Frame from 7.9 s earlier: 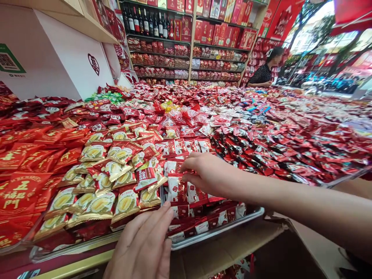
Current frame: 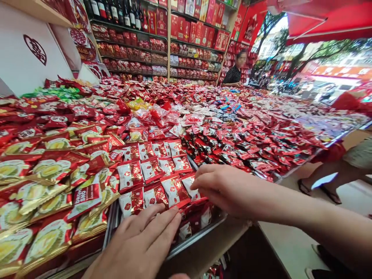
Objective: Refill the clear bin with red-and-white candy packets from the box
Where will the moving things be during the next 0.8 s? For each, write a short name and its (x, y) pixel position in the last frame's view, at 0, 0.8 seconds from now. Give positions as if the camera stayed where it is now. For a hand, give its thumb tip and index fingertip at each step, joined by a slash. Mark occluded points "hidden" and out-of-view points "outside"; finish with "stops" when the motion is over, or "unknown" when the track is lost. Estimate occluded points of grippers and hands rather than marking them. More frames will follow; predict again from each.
left hand: (172, 276)/(182, 220) outside
right hand: (203, 196)/(200, 207) outside

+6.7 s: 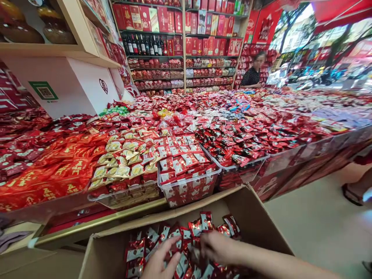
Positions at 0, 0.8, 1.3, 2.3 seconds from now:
small bunch of red-and-white candy packets: hidden (189, 229) (193, 229) (201, 229)
left hand: (180, 250)/(180, 232) (191, 237)/(190, 224) (172, 258)/(176, 251) (191, 224)/(198, 217)
right hand: (206, 254)/(205, 258) (194, 221)/(201, 228) (226, 228)/(225, 228) (204, 221)/(201, 223)

